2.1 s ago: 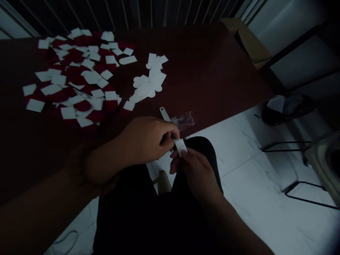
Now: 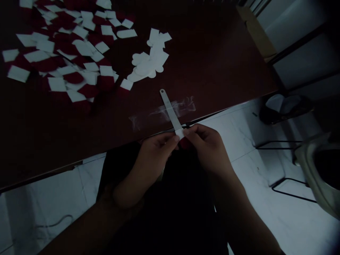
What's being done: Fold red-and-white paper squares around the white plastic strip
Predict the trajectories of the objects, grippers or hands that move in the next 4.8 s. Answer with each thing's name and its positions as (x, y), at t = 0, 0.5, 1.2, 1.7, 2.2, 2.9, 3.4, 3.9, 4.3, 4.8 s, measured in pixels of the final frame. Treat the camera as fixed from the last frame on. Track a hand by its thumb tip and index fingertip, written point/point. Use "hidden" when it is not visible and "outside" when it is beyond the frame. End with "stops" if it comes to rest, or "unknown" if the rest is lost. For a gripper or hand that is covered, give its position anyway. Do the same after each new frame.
left hand: (179, 136)/(178, 147) (176, 136)/(173, 148) (178, 135)/(176, 147) (183, 139)/(179, 153) (182, 139)/(181, 150) (179, 137)/(182, 148) (179, 138)/(179, 137) (181, 138)/(180, 148) (178, 137)/(178, 148) (181, 136)/(183, 141)
right hand: (182, 129)/(185, 140) (185, 133)/(185, 142) (184, 132)/(185, 144) (187, 130)/(186, 140) (184, 134)/(188, 144) (183, 135)/(188, 147) (183, 133)/(187, 141) (184, 135)/(191, 149) (183, 133)/(187, 145) (188, 132)/(182, 130)

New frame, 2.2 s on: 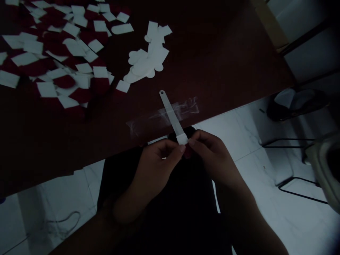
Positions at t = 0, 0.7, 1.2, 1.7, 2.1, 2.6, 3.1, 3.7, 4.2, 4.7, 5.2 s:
white paper piece: (182, 140) (182, 139) (181, 139) (182, 139) (182, 139) (182, 140) (182, 138) (182, 140) (181, 139) (181, 139) (184, 149)
red-and-white paper piece: (185, 146) (184, 146) (184, 145) (185, 145) (185, 145) (184, 146) (185, 145) (185, 146) (184, 146) (183, 145) (186, 156)
left hand: (184, 145)/(183, 156) (181, 143)/(184, 154) (181, 143)/(181, 142) (183, 144)/(182, 154) (180, 142)/(179, 154) (183, 141)/(185, 145) (185, 139)/(187, 141) (174, 136)/(186, 156) (178, 141)/(180, 153) (177, 142)/(176, 154) (189, 157)/(191, 175)
right hand: (186, 139)/(190, 150) (186, 141)/(191, 153) (185, 139)/(189, 147) (186, 140)/(194, 155) (185, 138)/(189, 150) (191, 137)/(184, 135) (189, 139)/(185, 135) (191, 136)/(192, 150) (187, 137)/(191, 148) (186, 138)/(189, 150) (188, 155)/(196, 171)

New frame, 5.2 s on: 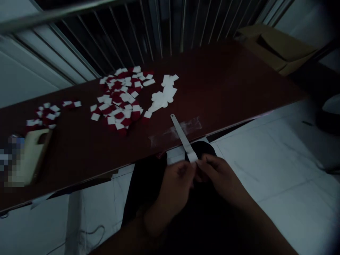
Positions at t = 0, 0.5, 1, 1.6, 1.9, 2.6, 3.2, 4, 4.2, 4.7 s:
red-and-white paper piece: hidden hidden hidden hidden hidden (182, 196) (199, 166) stops
left hand: (197, 164)/(200, 181) (136, 147)/(138, 162) (155, 214)/(153, 214) (69, 119)/(72, 118) (74, 111)/(76, 116) (177, 202)/(178, 201) (199, 167)/(197, 168) (197, 164)/(196, 171) stops
right hand: (195, 162)/(205, 177) (216, 160)/(213, 170) (190, 179)/(193, 184) (174, 181)/(174, 184) (177, 180)/(177, 184) (190, 178)/(186, 180) (200, 166)/(201, 169) (197, 161)/(200, 167) stops

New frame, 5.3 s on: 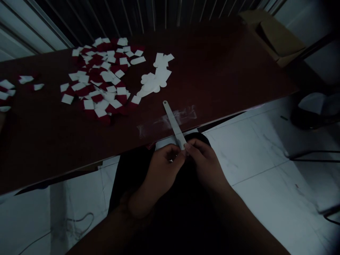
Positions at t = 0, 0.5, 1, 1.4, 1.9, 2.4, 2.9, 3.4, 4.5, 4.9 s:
red-and-white paper piece: (185, 152) (186, 155) (184, 154) (189, 154) (196, 157) (198, 158) (192, 155) (189, 156) (183, 147) (181, 147)
left hand: (186, 150)/(184, 157) (186, 146)/(186, 152) (182, 138)/(184, 141) (181, 138)/(183, 141) (185, 140)/(187, 147) (186, 143)/(188, 145) (177, 136)/(187, 139) (182, 140)/(180, 149) (150, 128)/(154, 129) (150, 85)/(149, 82)
right hand: (185, 145)/(186, 154) (195, 143)/(191, 152) (185, 154)/(183, 156) (184, 151)/(182, 153) (184, 150)/(182, 151) (184, 150)/(181, 152) (183, 149)/(182, 152) (184, 132)/(186, 144) (187, 153)/(184, 157) (185, 151)/(182, 155)

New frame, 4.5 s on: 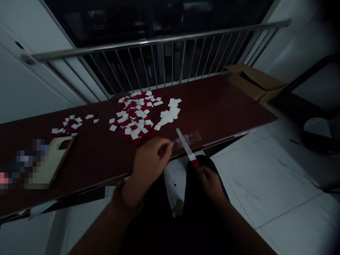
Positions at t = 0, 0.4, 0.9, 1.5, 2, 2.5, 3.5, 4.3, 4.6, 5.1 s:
white paper piece: hidden hidden hidden (165, 115) (190, 132) (190, 148) (191, 151) (192, 152) stops
left hand: (171, 144)/(173, 145) (168, 117)/(167, 115) (167, 117)/(167, 112) (168, 114)/(168, 111) (191, 133)/(193, 126) (190, 147)/(190, 144) (183, 144)/(187, 147) (186, 153)/(188, 158) (186, 149)/(193, 153) (186, 150)/(192, 155)
right hand: (199, 171)/(197, 175) (197, 169)/(194, 174) (205, 171)/(203, 175) (217, 174)/(216, 179) (205, 158)/(193, 165) (192, 154)/(185, 160) (193, 154)/(185, 161) stops

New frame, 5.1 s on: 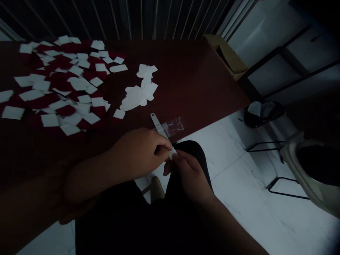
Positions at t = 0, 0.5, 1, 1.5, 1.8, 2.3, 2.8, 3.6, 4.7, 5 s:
red-and-white paper piece: (175, 158) (174, 157) (173, 158) (176, 158) (176, 158) (176, 158) (173, 157) (167, 150) (170, 155) (170, 155)
white paper piece: (173, 153) (172, 152) (172, 153) (173, 154) (173, 153) (172, 154) (173, 154) (165, 145) (172, 153) (172, 155)
left hand: (164, 149)/(172, 153) (164, 145)/(170, 149) (166, 162)/(166, 177) (169, 153)/(166, 166) (164, 152)/(168, 166) (167, 153)/(169, 167) (172, 167)/(176, 150) unknown
right hand: (173, 153)/(165, 164) (173, 155)/(164, 161) (172, 145)/(173, 154) (175, 146)/(176, 156) (181, 144)/(178, 151) (177, 150)/(177, 159) (178, 158)/(171, 168) (166, 164)/(162, 165) (183, 152)/(178, 162) (178, 154)/(180, 164)

